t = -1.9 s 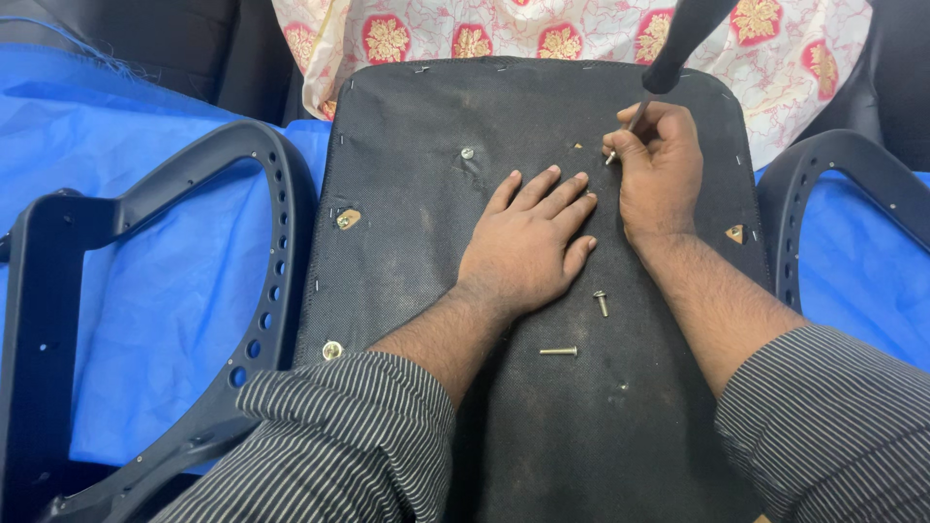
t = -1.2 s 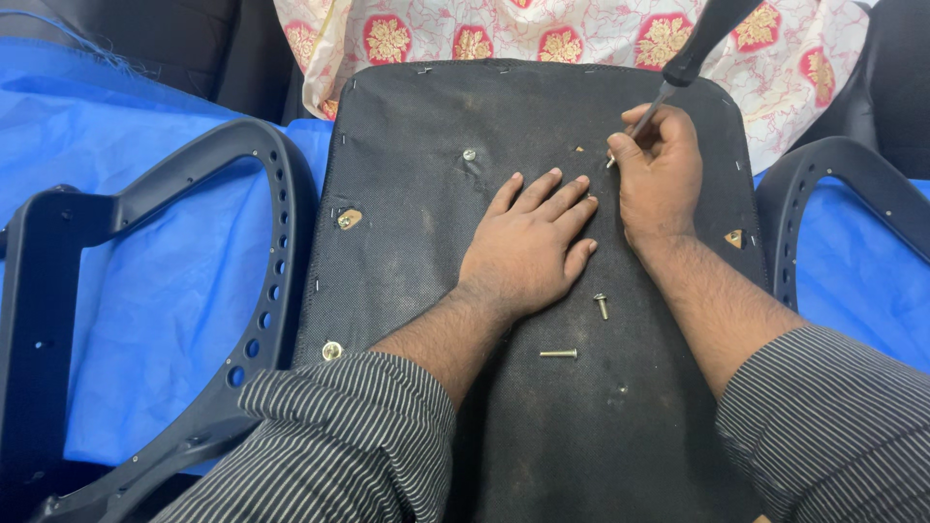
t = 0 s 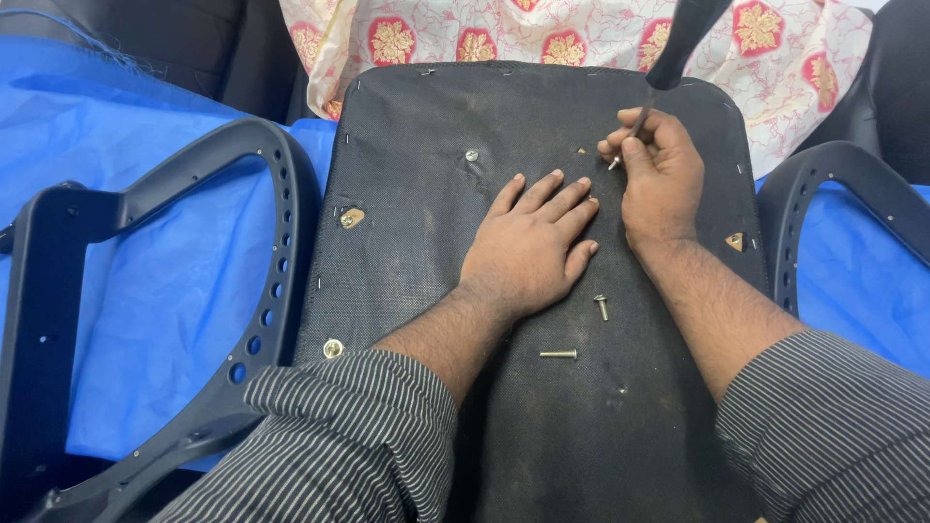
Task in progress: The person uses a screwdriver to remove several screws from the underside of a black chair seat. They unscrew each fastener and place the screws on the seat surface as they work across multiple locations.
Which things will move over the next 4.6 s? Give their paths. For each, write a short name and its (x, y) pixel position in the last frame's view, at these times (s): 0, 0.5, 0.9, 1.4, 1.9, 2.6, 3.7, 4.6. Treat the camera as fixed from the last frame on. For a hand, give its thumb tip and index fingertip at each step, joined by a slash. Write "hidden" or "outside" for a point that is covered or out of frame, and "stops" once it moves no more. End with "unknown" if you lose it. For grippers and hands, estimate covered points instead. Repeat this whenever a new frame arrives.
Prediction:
black-handled screwdriver: (664, 74) (671, 85) (695, 67) (665, 69) (690, 61) (697, 66) (689, 62) (683, 81)
right hand: (630, 138)/(624, 119) (617, 141)/(624, 127) (634, 135)/(637, 103) (624, 140)/(620, 121) (619, 135)/(626, 121) (629, 136)/(636, 100) (622, 142)/(633, 116) (622, 136)/(630, 114)

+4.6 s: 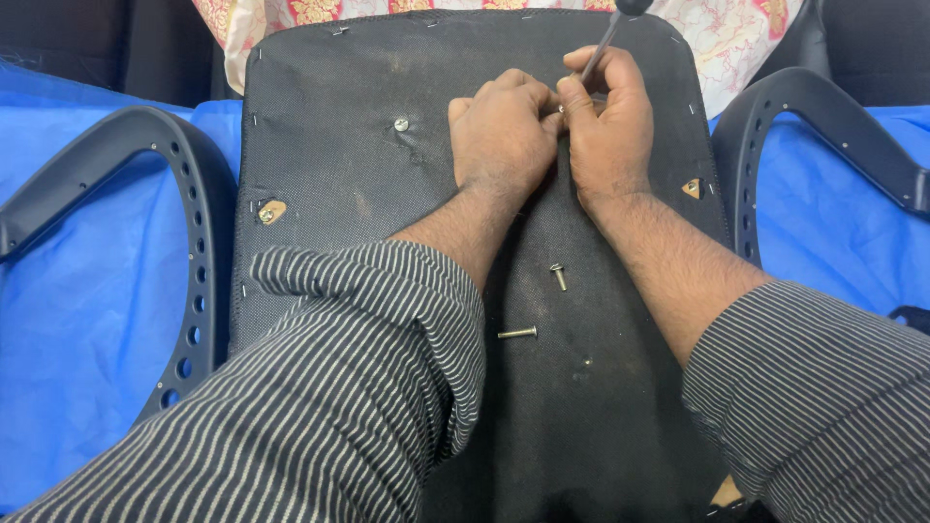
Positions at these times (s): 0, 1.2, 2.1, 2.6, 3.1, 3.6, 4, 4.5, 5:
black-handled screwdriver: (623, 15) (634, 16) (631, 22) (629, 22) (631, 14) (628, 10) (679, 26) (709, 57) (707, 113)
long silver screw: (561, 110) (561, 112) (564, 110) (566, 108) (562, 111) (566, 112) (565, 109) (532, 106) (496, 228)
left hand: (564, 115)/(552, 113) (568, 120)/(558, 104) (567, 118)/(562, 107) (574, 119)/(565, 95) (565, 120)/(546, 122) (570, 119)/(562, 108) (577, 117)/(551, 115) (545, 116)/(539, 104) (503, 242)/(494, 220)
right hand: (564, 85)/(570, 59) (571, 84)/(594, 23) (575, 78)/(606, 16) (576, 74)/(609, 14) (570, 79)/(603, 12) (579, 82)/(595, 27) (590, 79)/(613, 52) (605, 113)/(627, 88) (604, 166)/(625, 142)

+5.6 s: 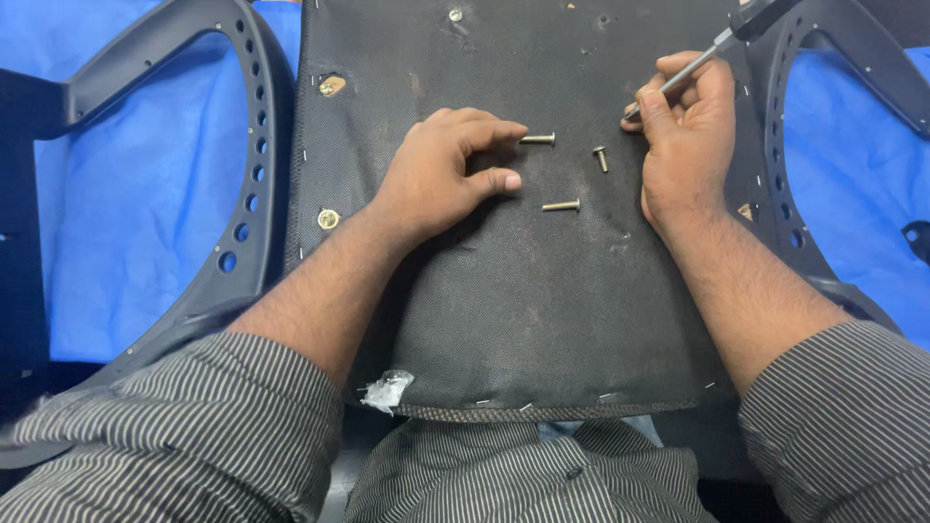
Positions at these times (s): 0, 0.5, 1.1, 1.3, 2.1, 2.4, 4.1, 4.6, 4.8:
black-handled screwdriver: (741, 26) (736, 25) (735, 29) (734, 29) outside outside hidden outside outside
silver screw: (455, 16) (455, 16) (455, 16) (455, 16) (455, 16) (467, 9) (475, 32) (479, 13) (478, 14)
left hand: (518, 180)/(521, 130) (504, 184)/(495, 167) (513, 183)/(486, 173) (508, 179)/(484, 179) (462, 33)/(450, 9) (470, 19)/(459, 4) (487, 35)/(472, 37) (487, 26)/(471, 26) (481, 28)/(465, 28)
right hand: (645, 93)/(662, 67) (639, 96)/(659, 70) (637, 99)/(650, 77) (637, 99)/(649, 76) outside outside unknown

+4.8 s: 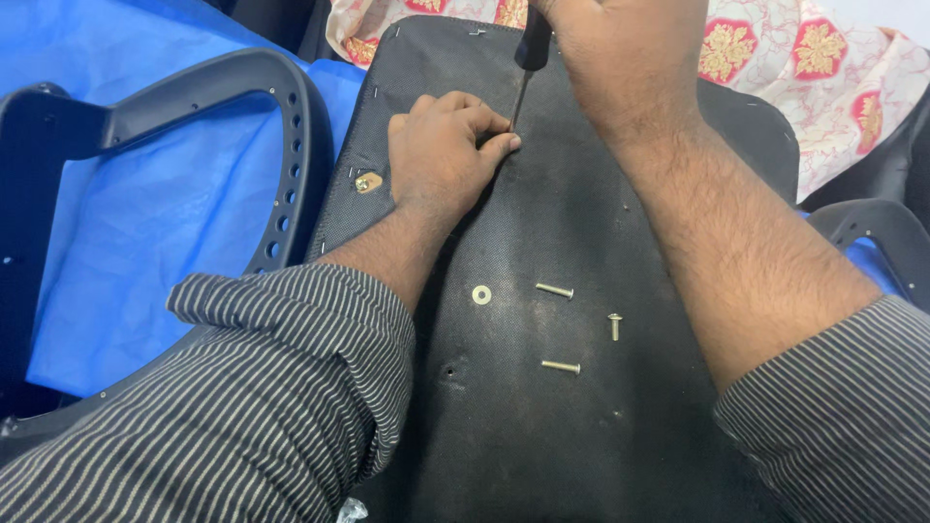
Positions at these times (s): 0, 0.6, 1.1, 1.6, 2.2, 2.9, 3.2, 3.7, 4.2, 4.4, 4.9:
black-handled screwdriver: (532, 51) (558, 38) (597, 19) (605, 27) (563, 31) (541, 63) (541, 72) (538, 71) (527, 93) (526, 94) (540, 91)
silver screw: (510, 135) (523, 128) (537, 124) (561, 130) (540, 129) (518, 127) (515, 129) (515, 128) (511, 133) (512, 126) hidden
left hand: (515, 141)/(501, 133) (518, 136)/(507, 126) (525, 139)/(512, 126) (552, 138)/(538, 125) (541, 134)/(514, 129) (528, 134)/(510, 119) stops
right hand: outside/(552, 12) outside outside outside (541, 77)/(556, 29) (534, 97)/(524, 65) (520, 101)/(525, 81) (529, 103)/(524, 65) (520, 102)/(518, 93) (525, 101)/(519, 91) (517, 100)/(524, 90)

